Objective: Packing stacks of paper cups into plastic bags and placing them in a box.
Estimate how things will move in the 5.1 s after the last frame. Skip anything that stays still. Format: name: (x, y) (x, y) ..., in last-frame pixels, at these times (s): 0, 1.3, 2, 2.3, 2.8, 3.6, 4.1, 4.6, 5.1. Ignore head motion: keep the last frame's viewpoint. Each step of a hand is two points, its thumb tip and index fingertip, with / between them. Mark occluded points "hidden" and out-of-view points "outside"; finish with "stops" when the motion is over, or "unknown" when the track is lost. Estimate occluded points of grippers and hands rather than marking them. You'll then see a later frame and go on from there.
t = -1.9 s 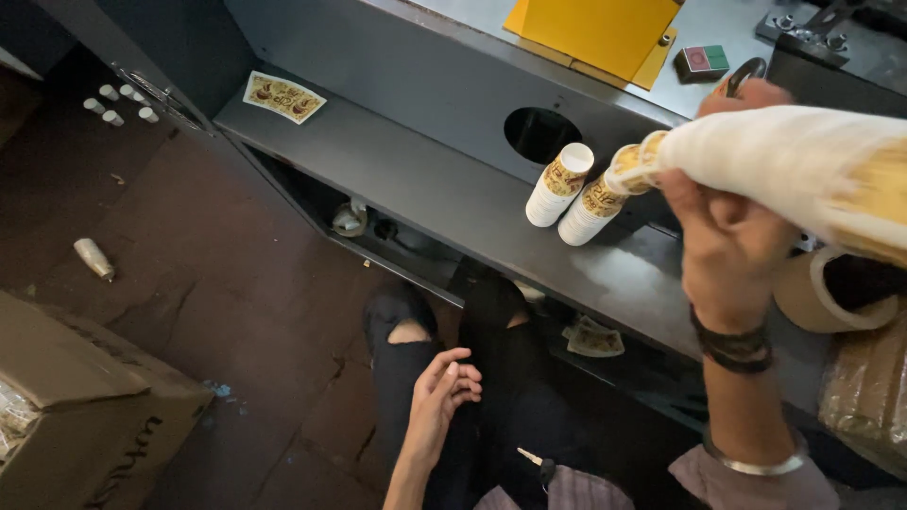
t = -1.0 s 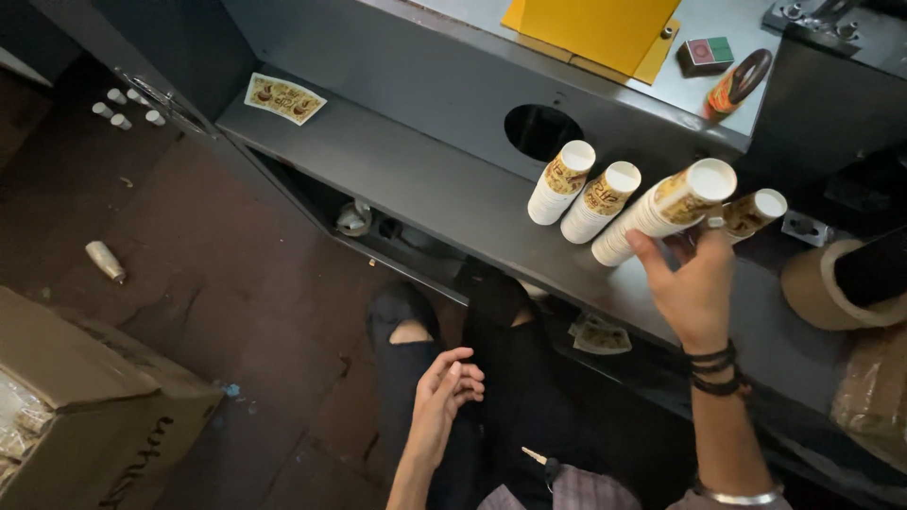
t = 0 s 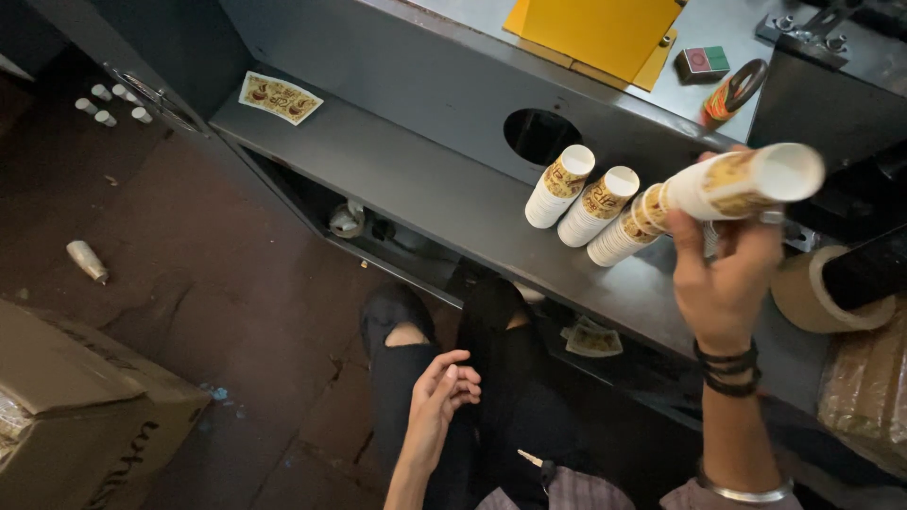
stack of paper cups: (737, 184) (750, 233) (691, 259) (684, 255) (678, 254) (677, 263) stops
right hand: (670, 215)/(726, 169) (717, 244)/(764, 222) (689, 267)/(727, 225) (677, 263)/(713, 224) (686, 259)/(721, 223) (714, 249)/(759, 230) (744, 241)/(822, 220) unknown

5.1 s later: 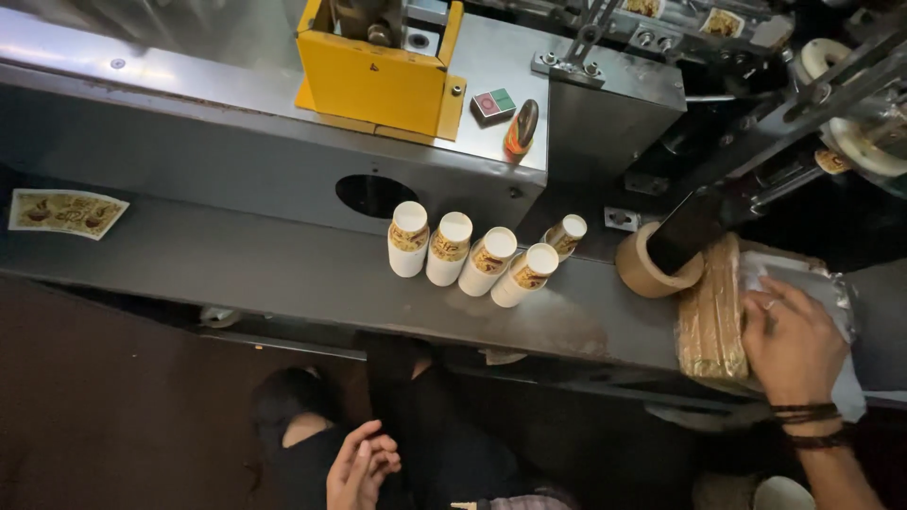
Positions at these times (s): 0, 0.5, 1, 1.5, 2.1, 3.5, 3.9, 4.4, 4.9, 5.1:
stack of paper cups: (524, 275) (524, 275) (524, 275) (524, 275) (524, 275) (524, 275) (524, 275) (483, 322) (467, 303) (497, 299)
clear plastic bag: hidden (793, 293) (427, 474) (446, 460) (416, 486) (487, 499) (549, 300) (502, 377) (480, 348) (500, 362)
left hand: (364, 443)/(375, 425) (368, 441)/(380, 422) (438, 468)/(419, 422) (430, 483)/(431, 501) (411, 466)/(416, 452) (466, 483)/(462, 505) (515, 290)/(532, 294) (485, 342)/(493, 338) (495, 339)/(496, 328) (513, 352)/(511, 344)
right hand: (755, 305)/(754, 305) (776, 292)/(765, 292) (444, 422)/(440, 430) (456, 406)/(456, 412) (426, 428)/(416, 429) (483, 468)/(490, 472) (570, 239)/(574, 240) (521, 314)/(523, 292) (504, 323)/(498, 282) (505, 330)/(517, 281)

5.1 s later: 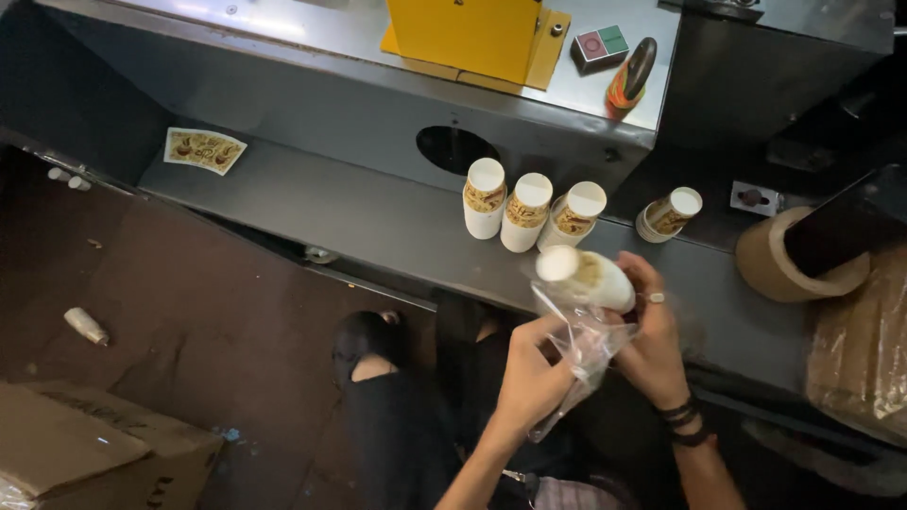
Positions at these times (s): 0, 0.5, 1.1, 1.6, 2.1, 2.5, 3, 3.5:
stack of paper cups: (585, 279) (647, 289) (662, 292) (662, 292) (662, 292) (517, 446) (468, 483) (470, 480)
clear plastic bag: (578, 347) (577, 350) (580, 446) (679, 350) (711, 286) (515, 430) (458, 453) (463, 440)
left hand: (595, 340)/(594, 330) (588, 350)/(586, 330) (578, 397)/(586, 380) (620, 296)/(633, 297) (588, 334)/(599, 340) (533, 373)/(538, 369) (449, 446)/(458, 441) (453, 427)/(469, 417)
right hand: (590, 314)/(612, 262) (609, 319)/(645, 293) (609, 401)/(613, 372) (751, 325)/(736, 346) (641, 312)/(644, 292) (537, 401)/(531, 414) (472, 426)/(462, 438) (456, 459)/(459, 427)

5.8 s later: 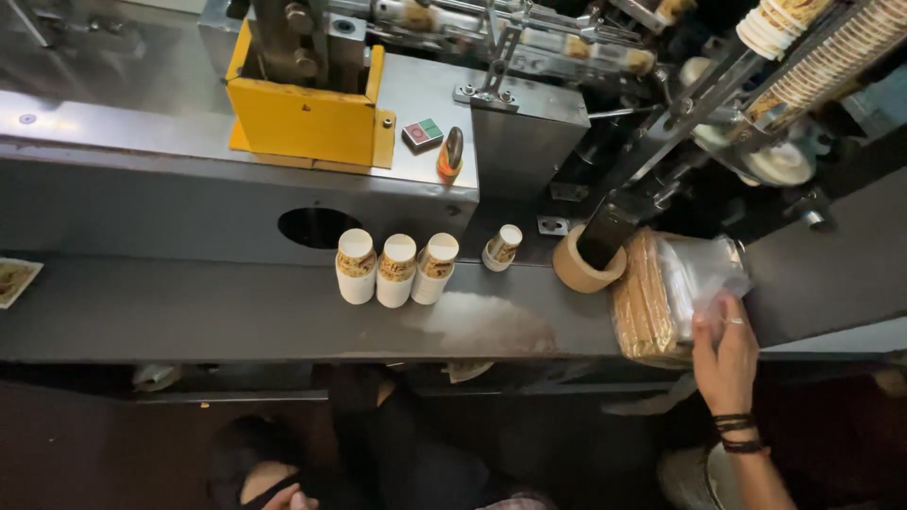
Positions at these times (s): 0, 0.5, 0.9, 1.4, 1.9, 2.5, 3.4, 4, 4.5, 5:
clear plastic bag: (706, 276) (693, 277) (728, 275) (576, 337) (391, 441) (401, 465) (320, 494) outside outside outside
left hand: (286, 481)/(290, 479) (287, 485)/(288, 484) (298, 485)/(297, 483) (301, 491)/(295, 488) (431, 507)/(425, 495) (409, 497)/(408, 496) outside outside outside/(363, 508) outside/(380, 498)
right hand: (698, 313)/(722, 292) (692, 285)/(702, 285) (755, 268)/(733, 276) (602, 321)/(582, 334) (413, 429)/(392, 435) (406, 439)/(387, 436) (411, 440)/(401, 435) outside outside/(345, 457) (365, 493)/(359, 491)

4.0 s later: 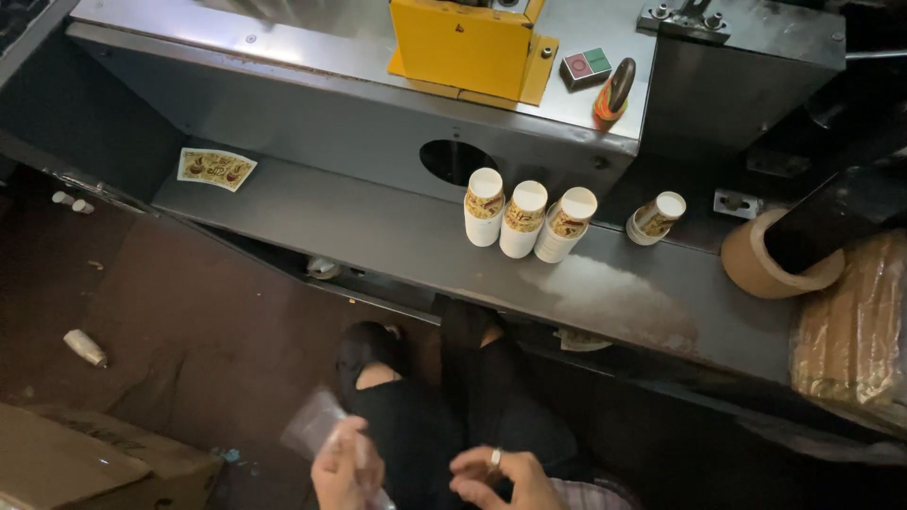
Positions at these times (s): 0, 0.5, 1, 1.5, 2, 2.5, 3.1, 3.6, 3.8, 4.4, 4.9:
clear plastic bag: (329, 436) (453, 441) (469, 460) (473, 453) (507, 432) (457, 456) (466, 454) (473, 461) (481, 461) (485, 480) (518, 447)
left hand: (348, 433)/(363, 426) (455, 447)/(466, 434) (469, 441)/(482, 432) (497, 484)/(491, 446) (473, 451)/(471, 438) (468, 430)/(477, 422) (472, 436)/(473, 426) (468, 450)/(472, 450) (465, 451)/(468, 462) (501, 472)/(483, 461) (516, 448)/(516, 449)
right hand: (460, 482)/(457, 470) (453, 440)/(459, 387) (471, 425)/(466, 420) (489, 418)/(482, 419) (568, 364)/(550, 366) (476, 418)/(459, 414) (478, 414)/(458, 411) (483, 409)/(476, 427) (499, 407)/(493, 439) (498, 483)/(502, 481) (551, 432)/(547, 441)

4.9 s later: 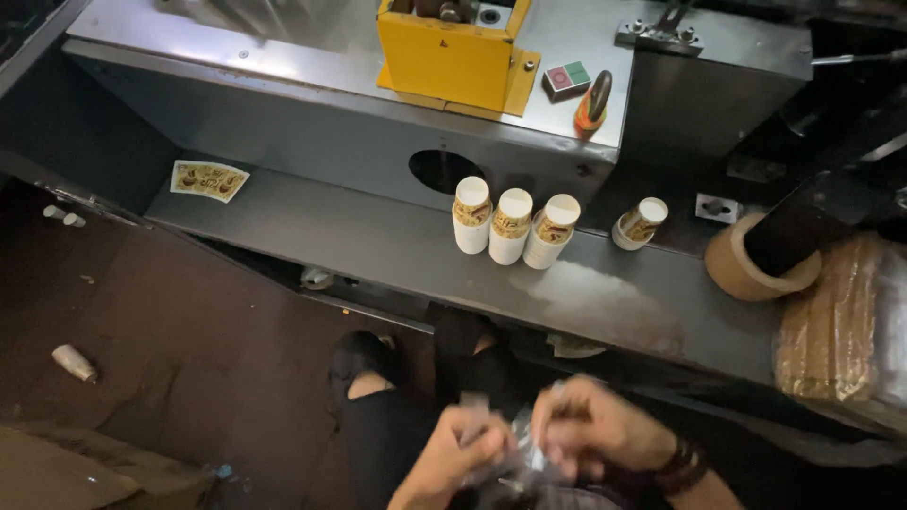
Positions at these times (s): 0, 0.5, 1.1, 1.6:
stack of paper cups: (550, 232) (550, 232) (549, 287) (468, 471)
clear plastic bag: (513, 450) (570, 295) (546, 333) (491, 428)
left hand: (511, 452)/(512, 454) (551, 244)/(556, 241) (521, 304)/(529, 300) (486, 412)/(490, 403)
right hand: (546, 436)/(542, 444) (610, 185)/(611, 175) (566, 290)/(559, 266) (496, 428)/(488, 443)

